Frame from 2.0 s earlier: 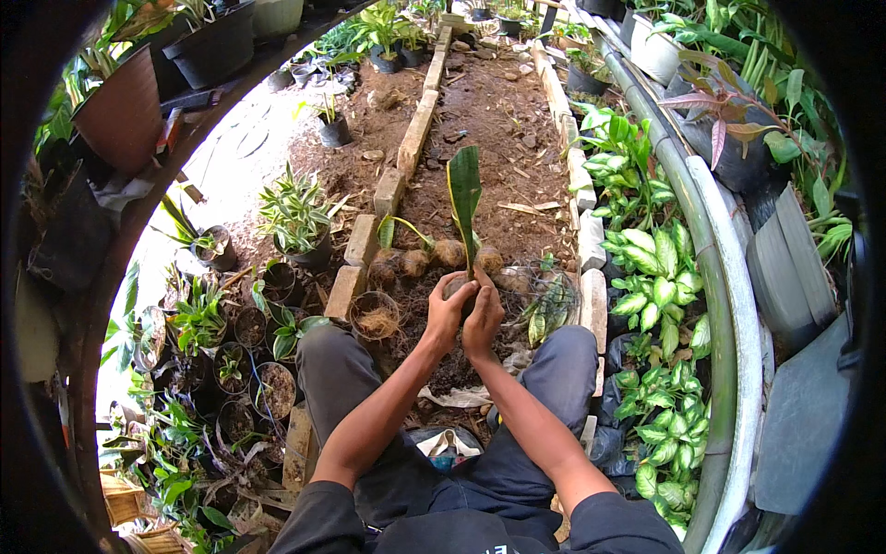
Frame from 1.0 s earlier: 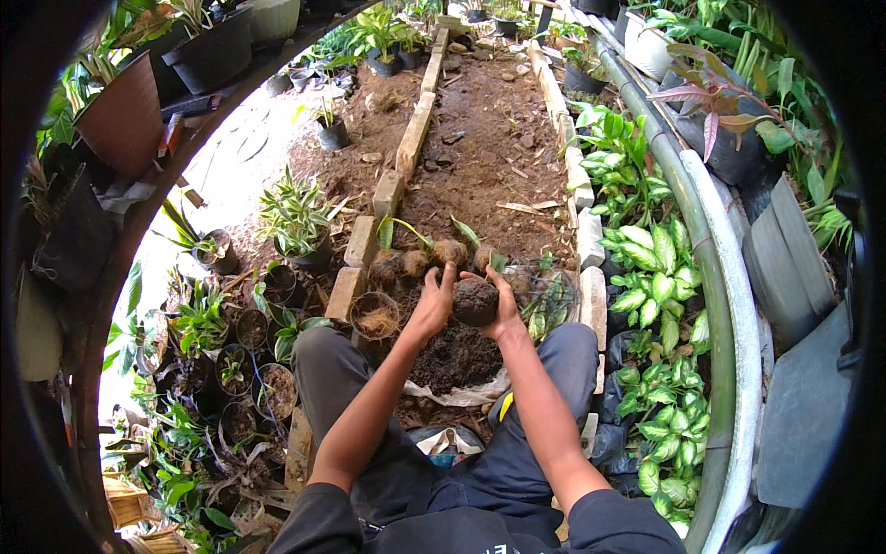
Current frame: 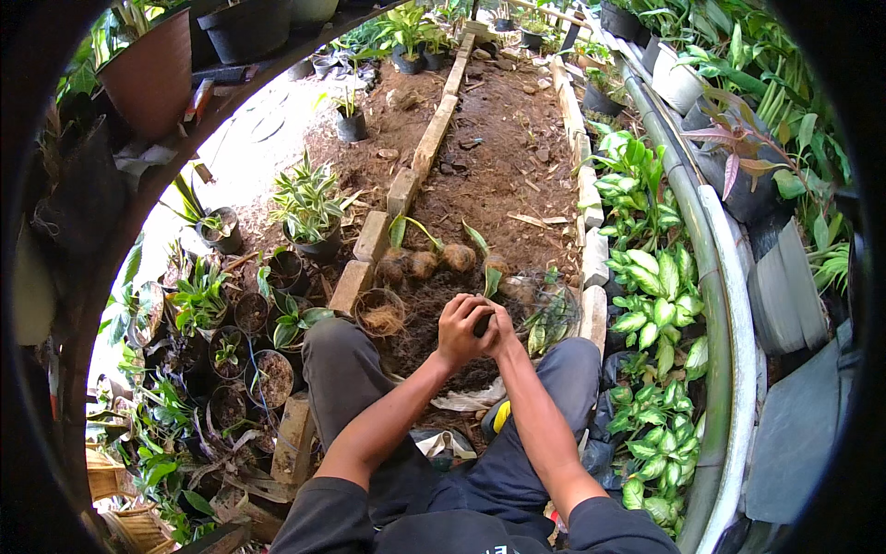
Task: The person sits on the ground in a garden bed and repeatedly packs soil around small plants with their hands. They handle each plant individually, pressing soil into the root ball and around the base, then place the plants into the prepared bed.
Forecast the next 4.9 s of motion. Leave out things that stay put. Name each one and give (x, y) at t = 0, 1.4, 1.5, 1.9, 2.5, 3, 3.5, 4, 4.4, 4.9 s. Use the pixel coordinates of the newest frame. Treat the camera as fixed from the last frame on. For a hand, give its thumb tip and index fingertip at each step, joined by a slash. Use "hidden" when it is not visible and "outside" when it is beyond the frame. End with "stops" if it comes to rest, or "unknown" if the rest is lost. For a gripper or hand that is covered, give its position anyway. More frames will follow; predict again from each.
soil root ball with snake plant leaf: (480, 321) (470, 325) (470, 326) (474, 321) (472, 312) (446, 309) (444, 299) (460, 303) (447, 309) (434, 314)
left hand: (494, 322)/(490, 308) (483, 323)/(483, 314) (482, 322)/(482, 315) (489, 324)/(489, 312) (468, 287)/(457, 279) (455, 300)/(452, 296) (430, 278)/(443, 279) (439, 270)/(448, 279) (450, 272)/(438, 286) (443, 293)/(438, 295)
right hand: (481, 295)/(471, 296) (483, 293)/(464, 297) (481, 293)/(463, 299) (483, 289)/(464, 292) (490, 286)/(464, 287) (475, 283)/(449, 286) (493, 282)/(474, 274) (482, 279)/(465, 281) (463, 278)/(446, 278) (454, 282)/(434, 291)

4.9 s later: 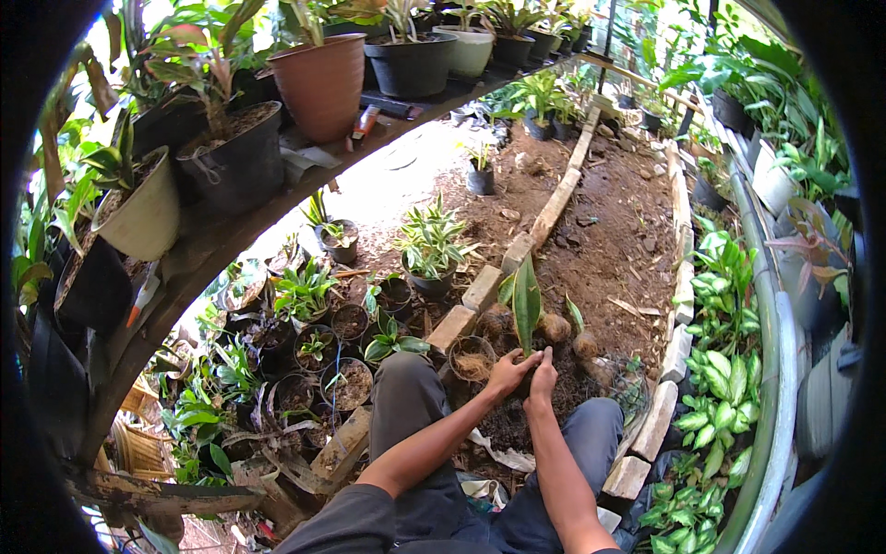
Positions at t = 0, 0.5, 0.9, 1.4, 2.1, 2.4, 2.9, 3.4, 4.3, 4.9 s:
soil root ball with snake plant leaf: (525, 371) (523, 375) (540, 379) (484, 317) (452, 312) (439, 307) (436, 303) (445, 305) (449, 306) (464, 313)
left hand: (539, 355)/(532, 356) (532, 352)/(536, 356) (542, 360)/(547, 365) (466, 292)/(480, 295) (428, 292)/(441, 292) (415, 287)/(428, 286) (415, 285)/(426, 283) (422, 289)/(434, 285) (427, 288)/(439, 285) (444, 290)/(456, 292)
right hand: (550, 347)/(531, 351) (554, 349)/(533, 348) (572, 351)/(550, 349) (582, 366)/(567, 367) (516, 433)/(519, 438) (494, 423)/(500, 422) (478, 411)/(485, 404) (498, 380)/(497, 380) (466, 370)/(477, 369) (544, 413)/(548, 414)

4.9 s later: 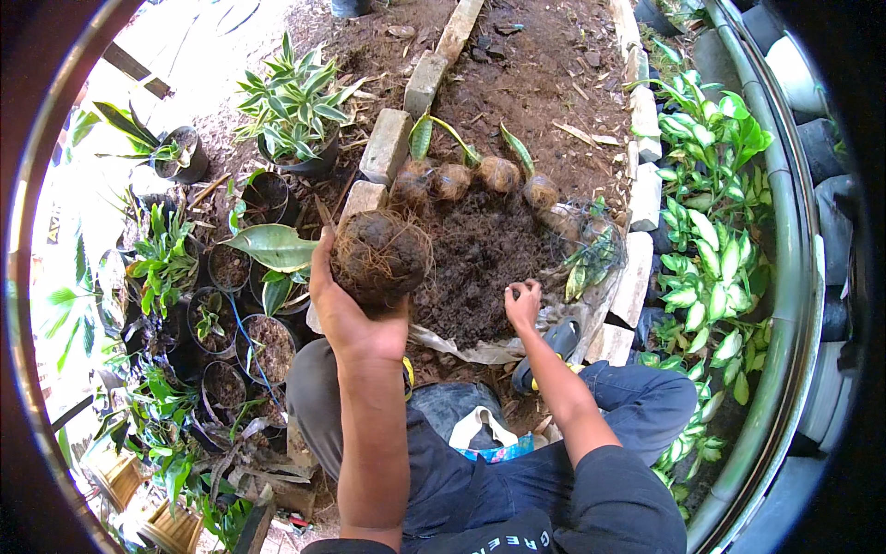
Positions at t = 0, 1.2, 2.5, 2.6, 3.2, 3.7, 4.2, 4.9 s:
soil root ball with snake plant leaf: (378, 258) (382, 256) (403, 255) (404, 256) (429, 253) (425, 249) (451, 247) (480, 257)
handful of dark soil: hidden hidden hidden hidden (461, 302) (471, 296) (519, 273) (562, 265)
left hand: (325, 232)/(349, 216) (330, 233)/(356, 214) (351, 228)/(376, 215) (353, 228)/(378, 215) (388, 223)/(414, 210) (392, 219)/(415, 206) (423, 215)/(445, 207) (462, 222)/(475, 217)
right hand: (507, 289)/(511, 286) (402, 259)/(399, 255) (443, 315)/(462, 286) (445, 318)/(459, 288) (453, 304)/(459, 297) (476, 285)/(470, 283) (529, 261)/(521, 258) (575, 251)/(567, 247)

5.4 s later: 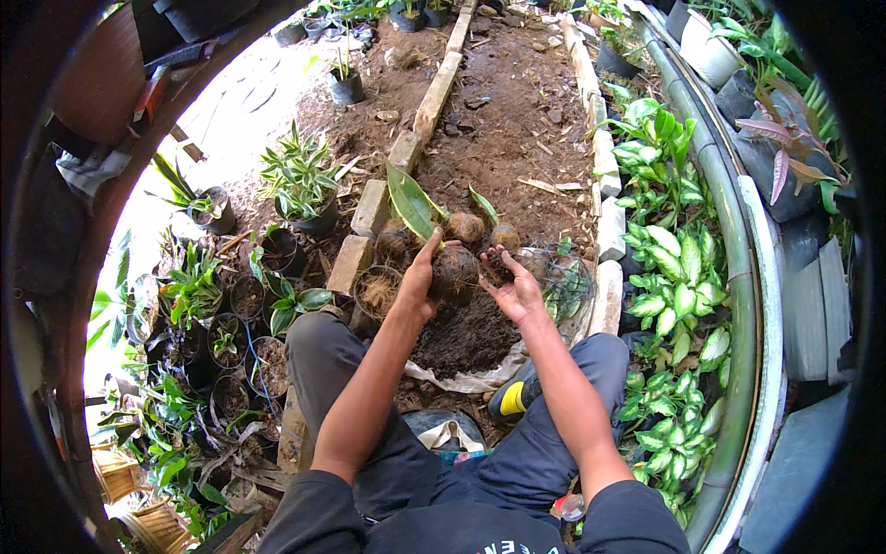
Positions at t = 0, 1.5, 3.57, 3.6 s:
soil root ball with snake plant leaf: (453, 273) (447, 272) (462, 293) (461, 294)
left hand: (435, 231)/(460, 243) (427, 227)/(456, 244) (448, 252)/(464, 277) (448, 254)/(463, 278)
right hand: (506, 253)/(499, 250) (503, 249)/(492, 242) (478, 263)/(470, 261) (473, 269)/(468, 265)

